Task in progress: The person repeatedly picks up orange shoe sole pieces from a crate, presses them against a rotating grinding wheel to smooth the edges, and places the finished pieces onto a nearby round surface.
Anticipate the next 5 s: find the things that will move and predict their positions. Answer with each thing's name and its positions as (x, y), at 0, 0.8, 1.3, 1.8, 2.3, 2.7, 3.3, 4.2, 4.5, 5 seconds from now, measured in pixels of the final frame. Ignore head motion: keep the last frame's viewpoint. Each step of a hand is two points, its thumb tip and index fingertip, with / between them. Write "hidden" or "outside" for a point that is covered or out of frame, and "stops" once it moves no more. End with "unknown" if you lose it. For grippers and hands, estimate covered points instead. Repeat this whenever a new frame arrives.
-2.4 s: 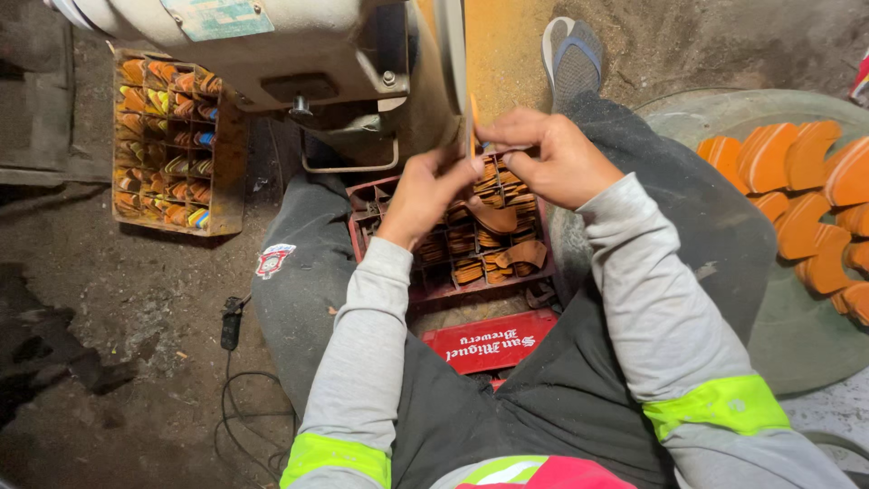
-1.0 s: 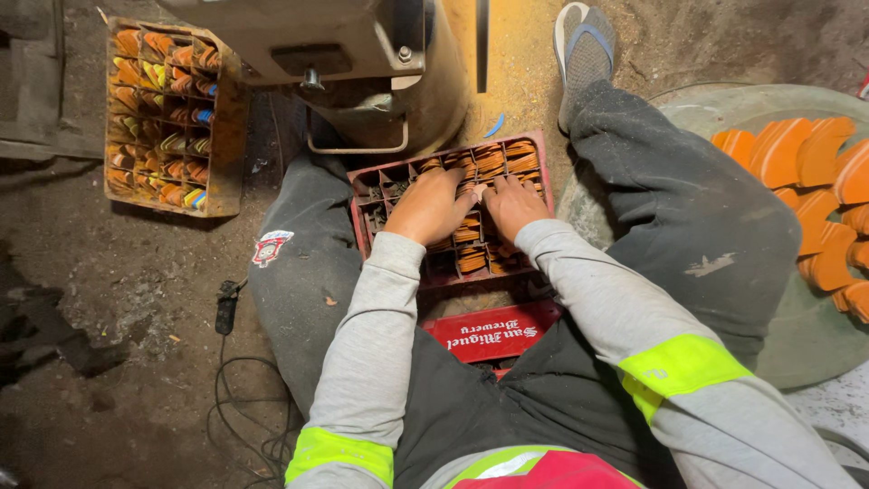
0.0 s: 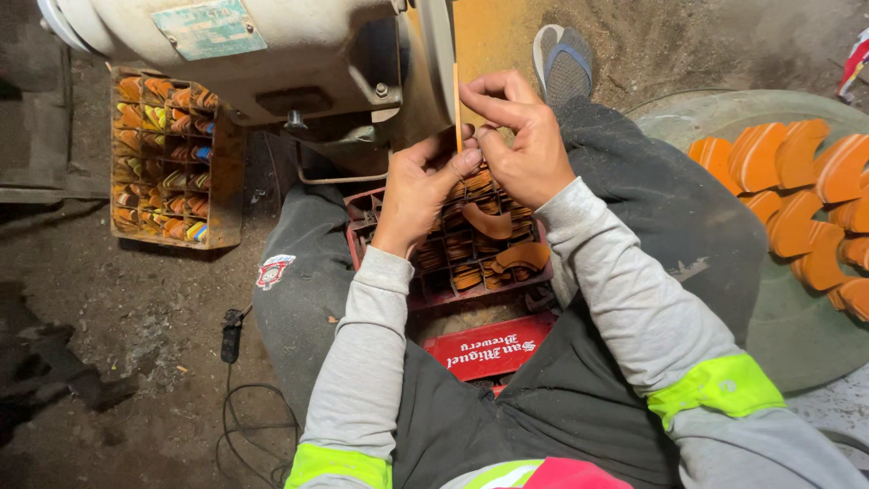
orange curved sole piece: (458, 107) (458, 105) (487, 165) (480, 125) (460, 116) (467, 122) (469, 166) (459, 123) (471, 174) (482, 183)
left hand: (473, 155)/(473, 131) (472, 153)/(473, 132) (501, 218)/(492, 192) (482, 166)/(483, 161) (466, 160)/(476, 160) (480, 160)/(484, 163) (456, 191)/(439, 173) (467, 167)/(473, 170) (461, 199)/(444, 178) (475, 207)/(461, 189)
right hand: (487, 131)/(454, 94) (490, 129)/(462, 87) (484, 193)/(482, 171) (504, 116)/(486, 108) (495, 140)/(458, 114) (502, 139)/(473, 112) (516, 177)/(494, 160) (497, 153)/(463, 119) (506, 168)/(483, 165) (508, 155)/(486, 164)

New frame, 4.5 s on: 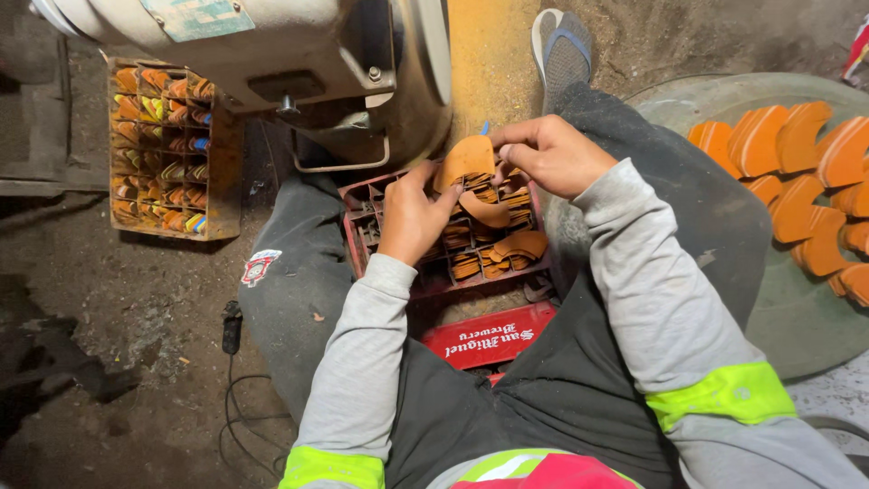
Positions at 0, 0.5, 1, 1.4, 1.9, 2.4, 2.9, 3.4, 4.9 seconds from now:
orange curved sole piece: (466, 159) (477, 168) (473, 156) (459, 93) (466, 150) (490, 216) (515, 250) stops
left hand: (458, 188)/(441, 166) (471, 194)/(457, 177) (462, 183)/(448, 174) (467, 133)/(476, 144) (474, 185)/(474, 187) (471, 237)/(436, 226) (475, 229)/(454, 216) (476, 227)/(458, 208) (471, 176)/(450, 148)
right hand: (503, 155)/(479, 152) (504, 141)/(483, 151) (507, 167)/(476, 135) (493, 106)/(467, 80) (503, 160)/(472, 136) (521, 213)/(519, 206) (516, 216)/(523, 200) (486, 221)/(481, 197) (507, 138)/(484, 124)

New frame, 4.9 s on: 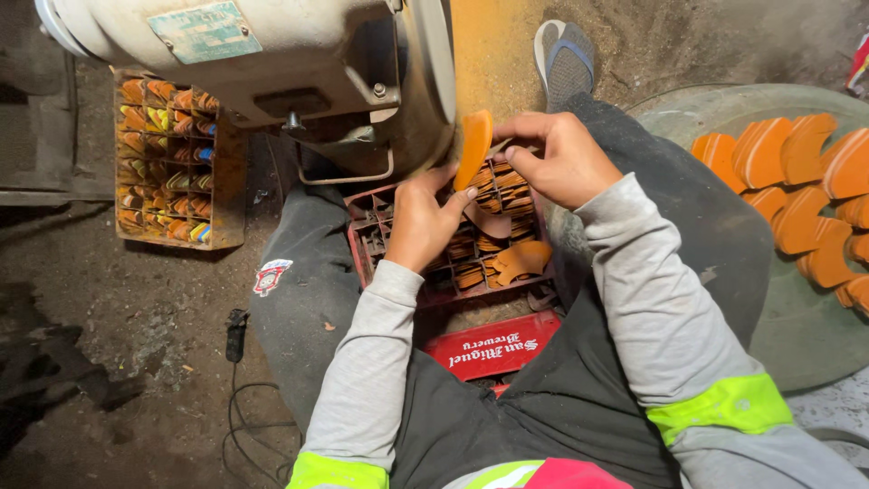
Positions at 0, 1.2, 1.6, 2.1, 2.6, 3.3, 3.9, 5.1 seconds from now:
orange curved sole piece: (474, 147) (453, 100) (471, 141) (455, 108) (493, 169) (455, 89) (468, 127) (455, 138)
left hand: (475, 188)/(454, 160) (473, 155)/(473, 146) (471, 190)/(457, 165) (469, 159)/(473, 155) (500, 205)/(473, 209) (465, 133)/(476, 136) (478, 160)/(477, 151) (475, 175)/(479, 168)
right hand: (511, 151)/(488, 137) (492, 128)/(461, 90) (508, 150)/(483, 121) (489, 138)/(463, 94) (502, 173)/(487, 137) (493, 119)/(456, 89) (505, 139)/(482, 119) (504, 147)/(474, 133)

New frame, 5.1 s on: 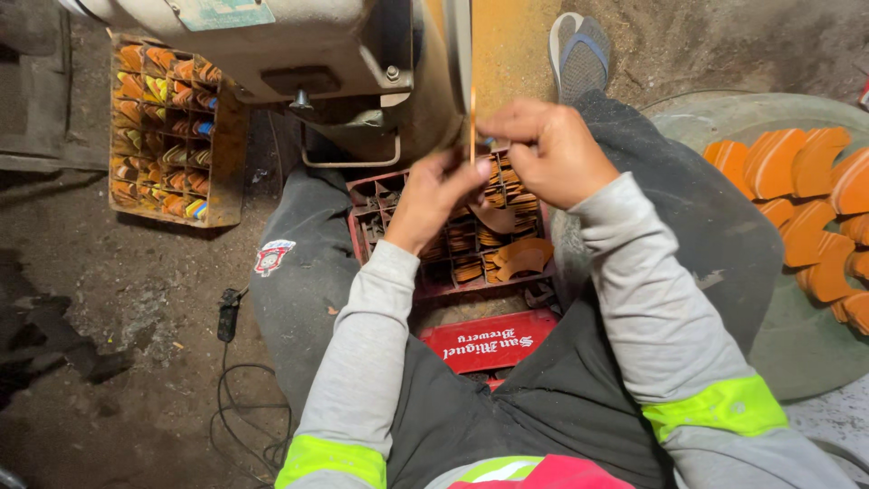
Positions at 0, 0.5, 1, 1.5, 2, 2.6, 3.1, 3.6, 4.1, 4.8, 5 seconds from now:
orange curved sole piece: (472, 128) (504, 133) (473, 87) (485, 161) (509, 246) (524, 256) stops
orange curved sole piece: hidden hidden hidden hidden hidden hidden (480, 182) (479, 114) (474, 145) (464, 127) (471, 161)
left hand: (483, 167)/(487, 161) (514, 197)/(486, 160) (483, 135)/(489, 129) (471, 197)/(460, 165) (467, 216)/(457, 185) (471, 221)/(459, 196) (473, 214)/(456, 183) (486, 161)/(476, 130) (481, 191)/(462, 148) (473, 179)/(474, 149) (467, 199)/(448, 161)
right hand: (516, 141)/(486, 124) (512, 147)/(525, 131) (505, 113)/(477, 78) (552, 151)/(523, 123) (520, 238)/(510, 227) (499, 224)/(498, 212) (482, 203)/(489, 181) (491, 136)/(486, 102) (516, 165)/(482, 146) (503, 157)/(476, 124) (517, 185)/(492, 165)

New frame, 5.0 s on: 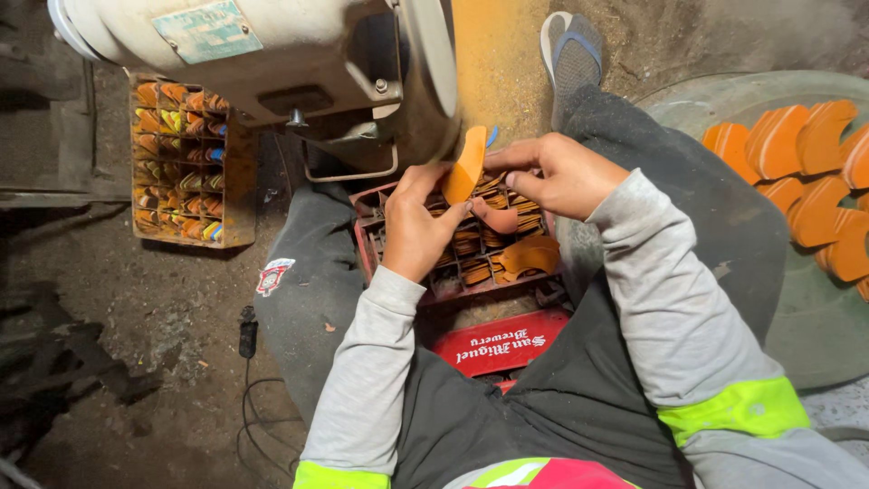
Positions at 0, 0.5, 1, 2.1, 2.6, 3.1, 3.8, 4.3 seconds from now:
orange curved sole piece: (467, 164) (456, 108) (503, 152) (474, 146) (457, 88) (473, 122) (494, 134) (457, 88)
left hand: (466, 201)/(445, 165) (468, 162)/(470, 143) (498, 199)/(467, 199) (476, 173)/(461, 164) (466, 125)/(477, 134) (489, 159)/(488, 159) (496, 175)/(489, 164) (471, 129)/(483, 131)
right hand: (514, 184)/(488, 167) (489, 139)/(462, 93) (522, 163)/(508, 127) (518, 159)/(489, 150) (488, 117)/(460, 85) (509, 134)/(486, 115) (527, 140)/(499, 141) (501, 116)/(459, 87)

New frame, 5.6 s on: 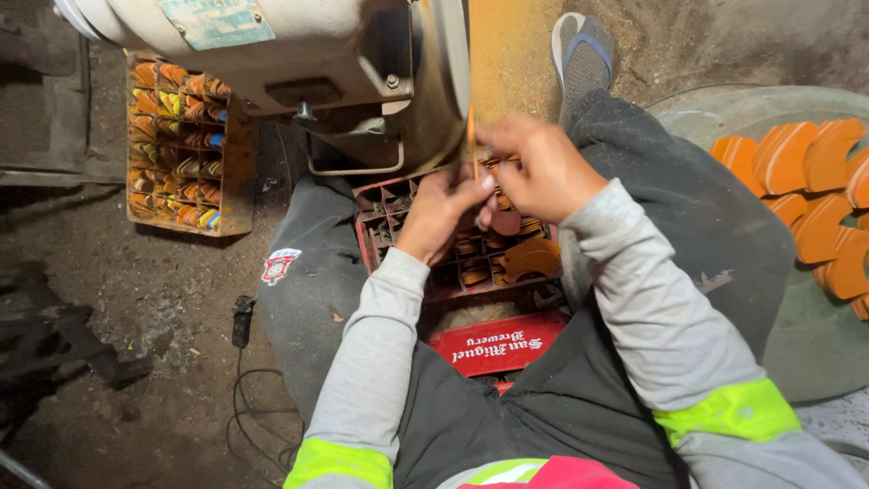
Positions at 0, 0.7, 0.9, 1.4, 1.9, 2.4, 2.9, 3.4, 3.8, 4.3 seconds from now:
orange curved sole piece: (472, 143) (469, 93) (468, 95) (490, 191) (490, 133) (470, 84) (481, 179) (529, 258) (523, 263) (523, 263)
left hand: (488, 183)/(491, 183) (484, 135)/(493, 139) (481, 138)/(490, 142) (479, 200)/(471, 170) (499, 175)/(476, 142) (480, 134)/(486, 122) (496, 213)/(470, 197) (497, 234)/(477, 211) (485, 220)/(456, 217) (471, 194)/(461, 179)
right hand: (503, 164)/(477, 131) (508, 122)/(479, 85) (504, 128)/(473, 88) (517, 170)/(504, 162) (498, 158)/(507, 144) (506, 121)/(476, 69) (498, 189)/(483, 173) (519, 263)/(519, 244) (511, 229)/(505, 215) (492, 202)/(494, 182)

